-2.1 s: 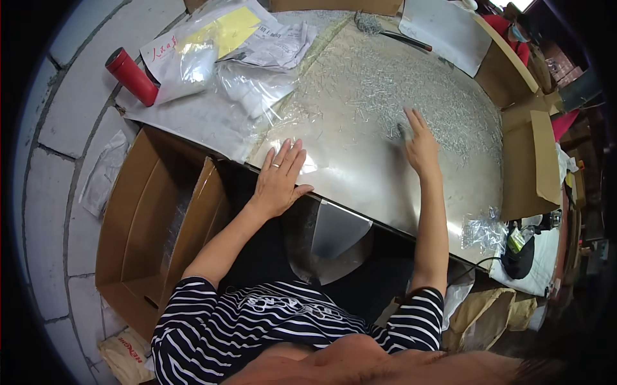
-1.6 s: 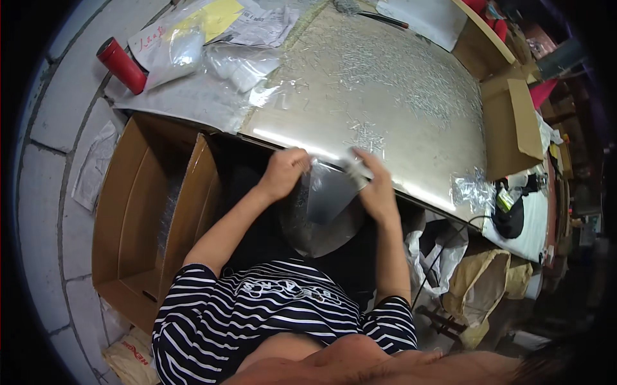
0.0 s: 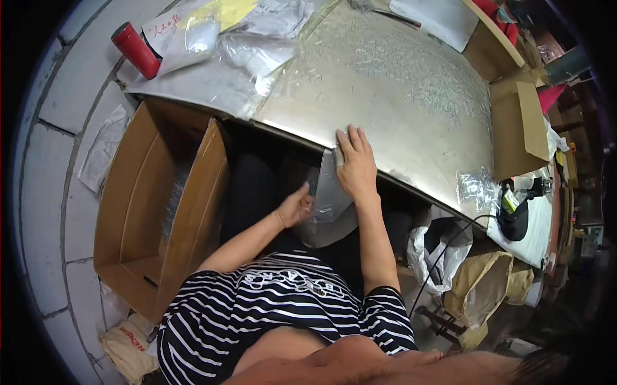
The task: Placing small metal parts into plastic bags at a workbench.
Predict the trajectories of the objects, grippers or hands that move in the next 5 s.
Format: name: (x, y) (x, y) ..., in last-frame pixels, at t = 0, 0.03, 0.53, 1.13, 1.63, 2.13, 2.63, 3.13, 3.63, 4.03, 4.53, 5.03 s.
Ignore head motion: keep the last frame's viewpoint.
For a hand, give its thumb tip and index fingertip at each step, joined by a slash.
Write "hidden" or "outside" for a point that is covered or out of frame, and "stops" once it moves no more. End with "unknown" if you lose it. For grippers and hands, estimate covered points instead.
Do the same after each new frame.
small clear plastic bag: (320, 208) (319, 209) (325, 215) (314, 223) (328, 210) (374, 195) (477, 183) hidden hidden hidden hidden hidden
small clear plastic bag: hidden hidden hidden hidden hidden hidden hidden (289, 100) (310, 160) (319, 219) (322, 209) (322, 207)
bunch of small metal pins: hidden hidden hidden hidden hidden hidden hidden (425, 96) (387, 137) (385, 141) stops
left hand: (302, 180)/(321, 198) (301, 179)/(318, 200) (322, 219)/(336, 209) (320, 207)/(330, 216) (329, 211)/(335, 201) (318, 195)/(325, 194) (305, 178)/(310, 176) (296, 131)/(289, 100) (311, 140)/(307, 146) (323, 208)/(323, 205) (319, 201)/(318, 188) (321, 193)/(322, 191)
right hand: (341, 150)/(342, 134) (344, 156)/(343, 139) (354, 212)/(352, 199) (343, 214)/(342, 202) (336, 208)/(340, 196) (385, 187)/(385, 185) (477, 185)/(477, 181) (430, 101)/(440, 91) (392, 133)/(405, 119) (330, 215)/(330, 210) (403, 162)/(400, 158) (395, 128)/(396, 120)

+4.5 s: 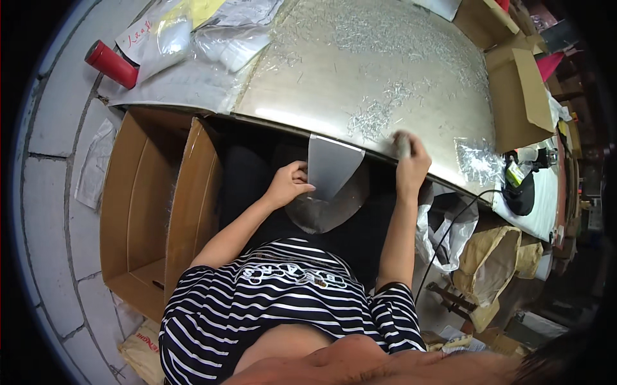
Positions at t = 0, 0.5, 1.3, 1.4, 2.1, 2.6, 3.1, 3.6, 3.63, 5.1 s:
small clear plastic bag: (316, 195) (317, 192) (321, 201) (320, 200) (319, 202) (310, 219) (321, 181) (312, 176) (312, 172) (339, 80)
bunch of small metal pins: (372, 119) (370, 120) (322, 184) (320, 191) (318, 203) hidden hidden hidden hidden hidden
left hand: (312, 187)/(310, 174) (314, 178)/(315, 176) (315, 199)/(328, 191) (316, 207)/(326, 194) (316, 212)/(322, 197) (312, 199)/(319, 207) (308, 182)/(318, 170) (311, 173)/(313, 164) (311, 169)/(313, 160) (323, 64)/(338, 59)
right hand: (395, 138)/(391, 135) (384, 103)/(384, 95) (355, 187)/(350, 173) (353, 192)/(347, 178) (334, 196)/(329, 181) (342, 192)/(340, 181) (337, 183)/(335, 177) (326, 164)/(328, 156) (327, 159)/(329, 153) (385, 104)/(374, 101)

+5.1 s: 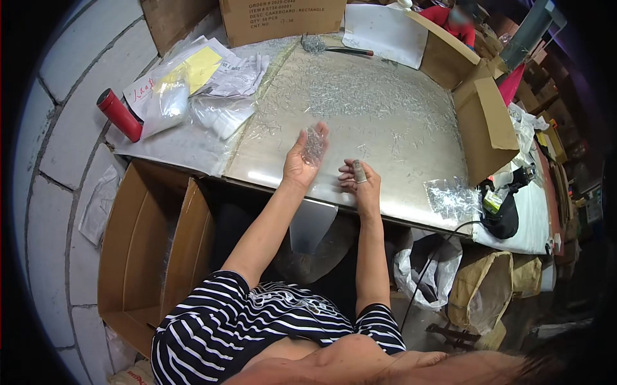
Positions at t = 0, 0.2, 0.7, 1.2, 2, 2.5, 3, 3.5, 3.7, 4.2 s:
small clear plastic bag: (313, 144) (321, 163) (359, 188) (356, 189) (295, 204) (298, 219) (296, 236) (289, 237) (277, 226) (314, 230)
left hand: (299, 131)/(312, 125) (315, 150)/(321, 142) (297, 173)/(316, 172) (319, 201)/(329, 196) (292, 194)/(294, 189) (291, 205)/(300, 201) (290, 221)/(294, 216) (289, 224)/(293, 217) (276, 211)/(282, 204) (276, 212)/(289, 206)
right hand: (354, 163)/(345, 161) (344, 159)/(340, 156) (369, 182)/(368, 181) (369, 184)/(371, 181) (316, 201)/(317, 200) (307, 217)/(308, 210) (311, 230)/(314, 229) (303, 237)/(296, 224) (306, 234)/(303, 218) (336, 228)/(337, 226)

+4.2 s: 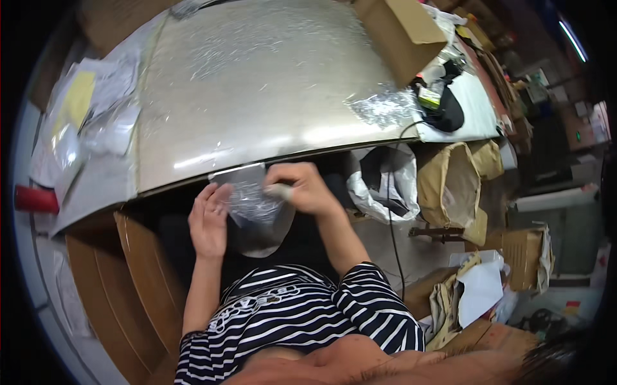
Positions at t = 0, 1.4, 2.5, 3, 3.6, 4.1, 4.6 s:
small clear plastic bag: hidden hidden (149, 160) (150, 141) (221, 206) (247, 217) (257, 237)
bunch of small metal pins: hidden (306, 45) (256, 102) (253, 118) stops
left hand: (204, 200)/(215, 186) (241, 150)/(233, 123) (179, 169)/(162, 151) (165, 152)/(161, 147) (199, 187)/(208, 191) (240, 215)/(237, 204) (248, 226)/(251, 222)
right hand: (273, 186)/(272, 184) (311, 57)/(308, 42) (273, 111)/(258, 88) (271, 127)/(260, 107) (232, 193)/(237, 194) (252, 210)/(253, 209) (257, 230)/(252, 218)

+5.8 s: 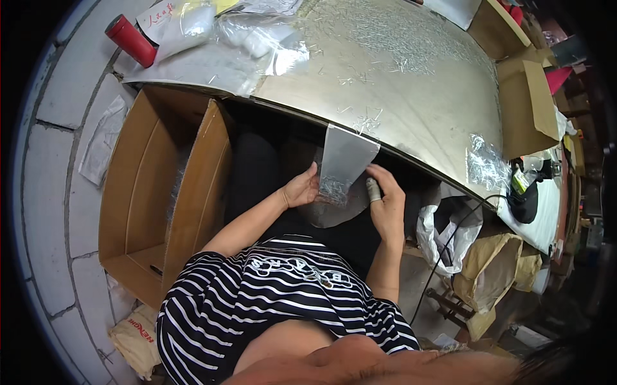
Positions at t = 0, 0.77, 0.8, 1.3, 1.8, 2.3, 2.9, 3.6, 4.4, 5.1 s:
small clear plastic bag: (331, 191) (327, 194) (326, 195) (331, 202) (444, 163) hidden hidden hidden hidden hidden
small clear plastic bag: hidden hidden hidden hidden hidden (283, 69) (294, 101) (324, 205) (326, 189) (330, 197)
left hand: (312, 160)/(338, 182) (325, 203)/(329, 189) (325, 203)/(329, 189) (331, 204)/(338, 195) (329, 190)/(333, 193) (302, 100)/(292, 68) (297, 101)/(294, 105) (327, 187)/(328, 186) (320, 165)/(331, 170) (325, 204)/(333, 192)
right hand: (373, 182)/(371, 169) (344, 188)/(340, 174) (343, 188)/(339, 175) (346, 195)/(347, 180) (455, 161)/(456, 161) (422, 127)/(424, 117) (397, 96)/(388, 78) (334, 189)/(337, 176) (362, 114)/(366, 94) (354, 194)/(350, 174)

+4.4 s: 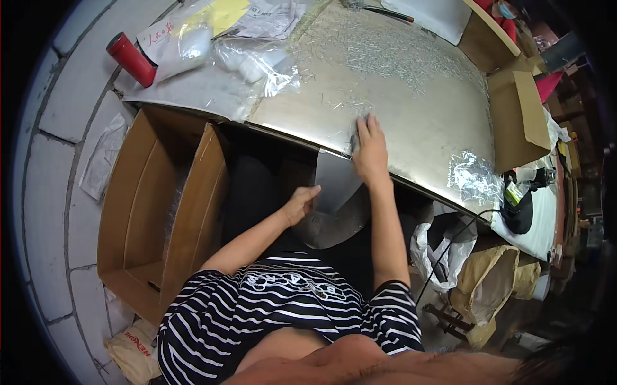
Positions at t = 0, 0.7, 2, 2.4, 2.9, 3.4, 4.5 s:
small clear plastic bag: (322, 209) (325, 217) (437, 176) (466, 173) hidden hidden hidden
small clear plastic bag: hidden hidden hidden hidden (304, 117) (330, 177) (321, 214)
left hand: (316, 186)/(326, 191) (321, 224)/(328, 212) (323, 203)/(330, 207) (296, 144)/(300, 134) (303, 145)/(304, 124) (327, 164)/(330, 161) (304, 181)/(319, 202)
right hand: (357, 137)/(361, 116) (348, 215)/(344, 195) (446, 184)/(447, 179) (456, 169)/(459, 152) (385, 77)/(389, 66) (344, 169)/(347, 152) (354, 160)/(354, 134)

